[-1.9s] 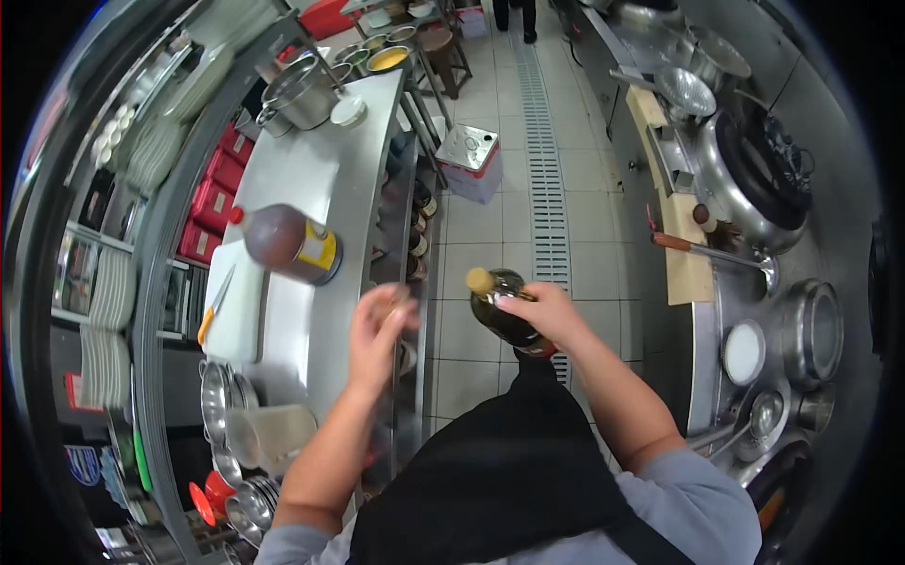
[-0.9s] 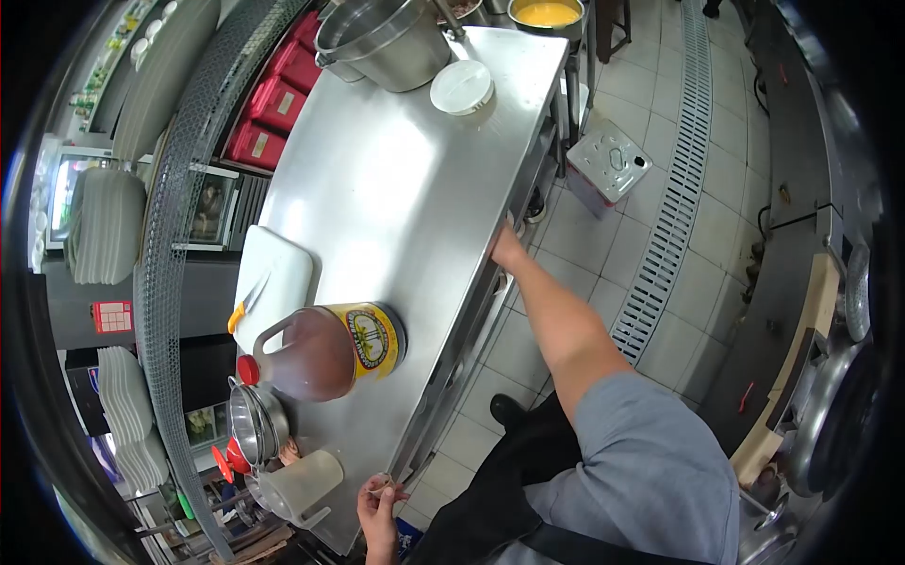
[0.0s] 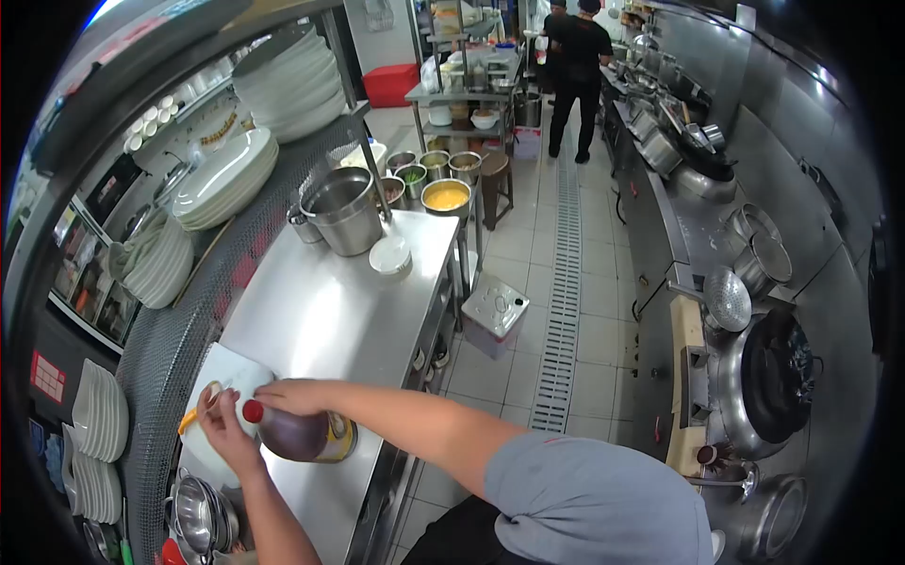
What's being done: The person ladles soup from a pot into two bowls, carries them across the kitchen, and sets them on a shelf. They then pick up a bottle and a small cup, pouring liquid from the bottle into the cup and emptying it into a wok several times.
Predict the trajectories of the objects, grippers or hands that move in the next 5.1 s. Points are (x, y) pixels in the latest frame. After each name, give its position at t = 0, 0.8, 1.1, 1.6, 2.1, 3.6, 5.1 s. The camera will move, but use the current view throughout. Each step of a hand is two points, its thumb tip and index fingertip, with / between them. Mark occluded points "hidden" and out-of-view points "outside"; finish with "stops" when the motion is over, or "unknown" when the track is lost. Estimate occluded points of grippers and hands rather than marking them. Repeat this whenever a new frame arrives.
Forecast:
large plastic jug with yellow label: (304, 431) (303, 447) (304, 451) (320, 465) outside hidden hidden
small clear plastic cup: (215, 400) (213, 423) (216, 405) (243, 439) outside hidden hidden
red jug cap: (252, 411) (252, 435) (255, 440) (264, 479) outside hidden hidden
left hand: (223, 391)/(210, 380) (215, 412)/(204, 414) (216, 403)/(199, 390) (244, 441)/(231, 411) outside/(390, 564) unknown
right hand: (262, 401)/(260, 393) (292, 433)/(292, 422) (285, 438)/(288, 420) (280, 480)/(295, 466) outside unknown

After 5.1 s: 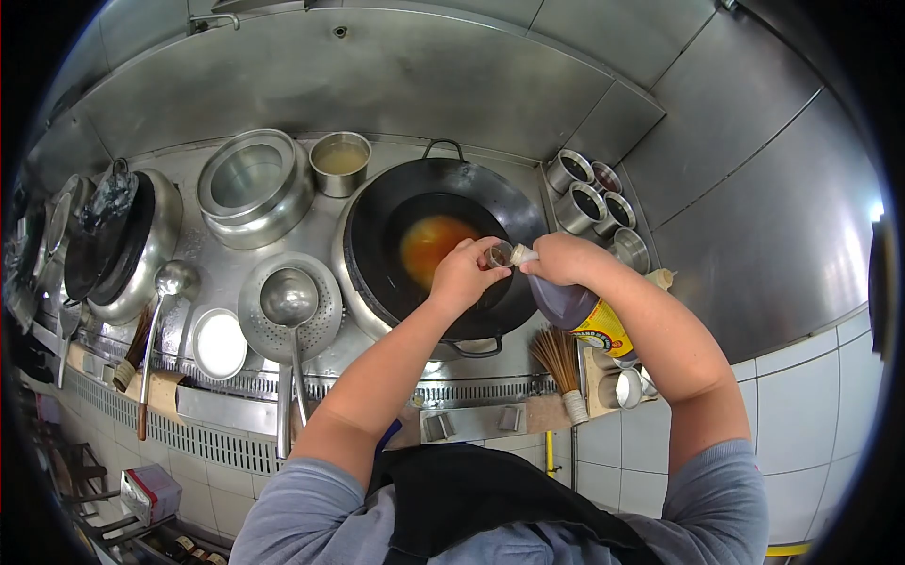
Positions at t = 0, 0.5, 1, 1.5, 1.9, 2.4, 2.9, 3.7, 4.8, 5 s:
large plastic jug with yellow label: (580, 305) (581, 304) (586, 304) (588, 306) (590, 307) (591, 308) (573, 305) (590, 326) (593, 312) (593, 311)
small clear plastic cup: (496, 256) (500, 257) (505, 259) (505, 262) (506, 262) (507, 262) (497, 247) (473, 222) (514, 259) (515, 261)
left hand: (503, 272)/(497, 240) (507, 274)/(500, 241) (511, 276)/(504, 244) (514, 278)/(506, 247) (515, 277)/(508, 247) (517, 275)/(509, 247) (509, 260)/(501, 236) (480, 236)/(475, 215) (522, 272)/(514, 242) (523, 273)/(515, 243)
right hand: (523, 265)/(543, 259) (525, 267)/(546, 260) (531, 269)/(551, 262) (533, 271)/(555, 265) (533, 271)/(555, 265) (535, 270)/(559, 263) (534, 244)/(555, 246) (560, 268)/(574, 272) (539, 271)/(562, 262) (537, 271)/(560, 263)

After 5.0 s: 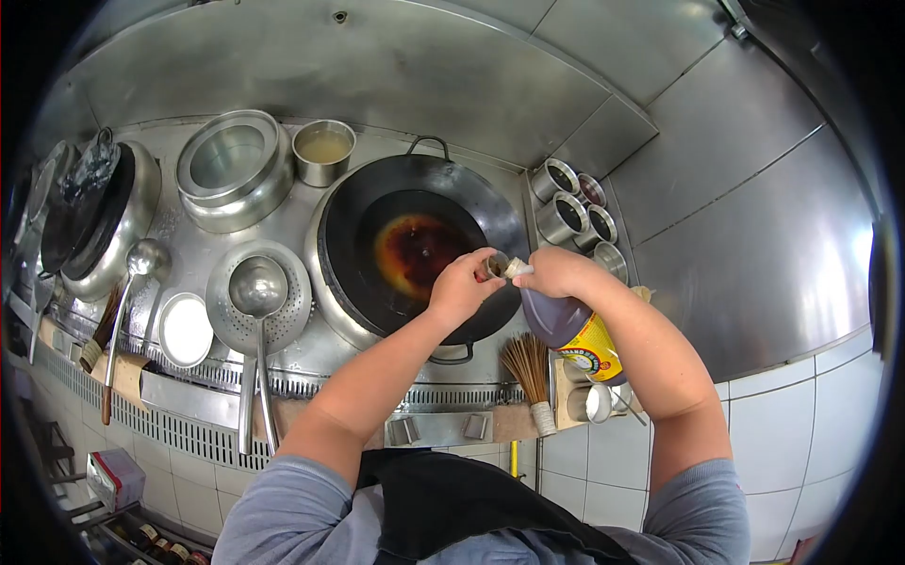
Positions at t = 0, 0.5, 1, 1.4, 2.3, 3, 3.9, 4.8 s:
large plastic jug with yellow label: (570, 325) (571, 326) (572, 327) (573, 327) (569, 328) (608, 359) (469, 493) outside
small clear plastic cup: (493, 267) (495, 269) (496, 270) (496, 271) (467, 247) hidden (385, 464) hidden
left hand: (501, 280)/(494, 249) (502, 283)/(494, 253) (503, 283)/(497, 253) (504, 284)/(497, 255) (468, 259)/(468, 232) (440, 202)/(443, 191) (420, 471)/(345, 452) unknown
right hand: (516, 280)/(539, 273) (519, 282)/(541, 274) (519, 282)/(542, 275) (520, 283)/(543, 277) (542, 267)/(559, 269) (610, 325)/(608, 326) (438, 489)/(445, 465) outside

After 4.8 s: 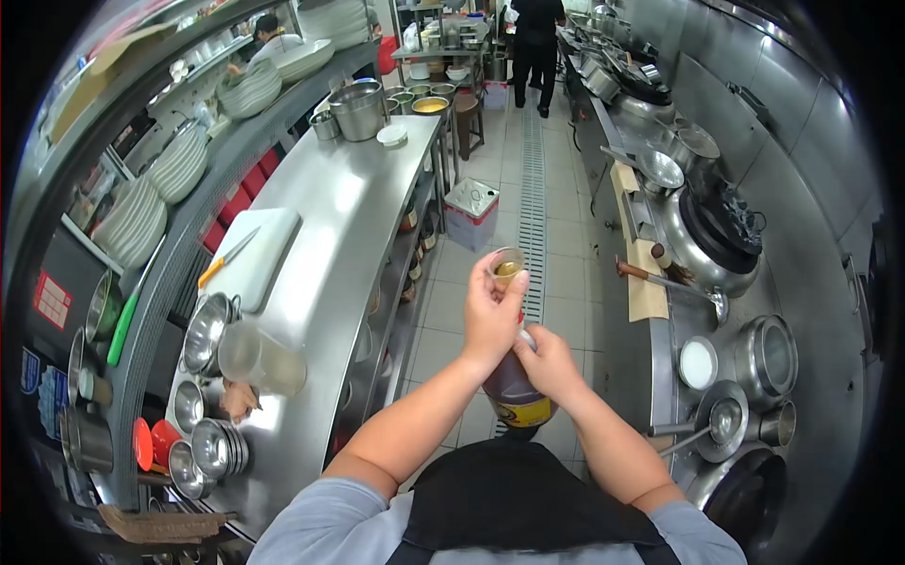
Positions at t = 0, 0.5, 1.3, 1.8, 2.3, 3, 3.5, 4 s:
large plastic jug with yellow label: (518, 384) (544, 245) (500, 126) (484, 94) (491, 90) (451, 168) hidden hidden
small clear plastic cup: (506, 267) (525, 162) (480, 85) (446, 67) (464, 73) (465, 145) (457, 185) (486, 313)
red jug cap: (520, 319) (505, 195) (489, 108) (467, 83) (476, 88) (450, 166) hidden hidden
left hand: (521, 271)/(502, 251) (536, 165)/(516, 147) (482, 81)/(478, 81) (451, 63)/(444, 66) (468, 72)/(460, 73) (466, 147)/(455, 151) (457, 179)/(449, 192) (473, 304)/(472, 323)
right hand: (511, 336)/(520, 339) (524, 214)/(530, 220) (490, 114)/(498, 122) (471, 84)/(476, 91) (485, 87)/(487, 93) (447, 166)/(447, 168) (468, 174)/(465, 170) (458, 215)/(456, 219)

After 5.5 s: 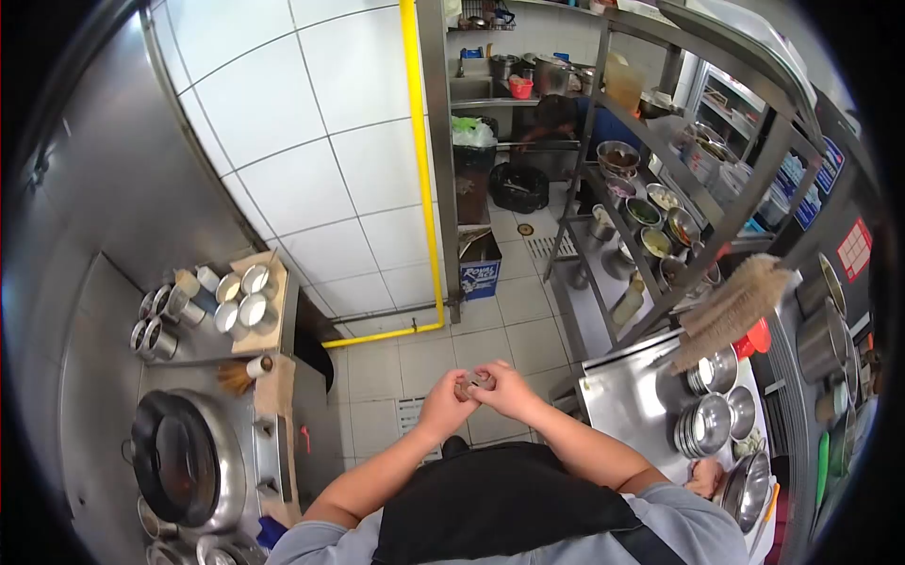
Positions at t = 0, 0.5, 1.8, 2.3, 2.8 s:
left hand: (480, 392)/(464, 370) (376, 336)/(364, 333) (357, 368)/(348, 380) (443, 520)/(455, 526) (436, 563)/(444, 564)
right hand: (470, 386)/(476, 367) (547, 187)/(552, 180) (490, 230)/(492, 232) (411, 336)/(414, 326) (326, 459)/(302, 456)

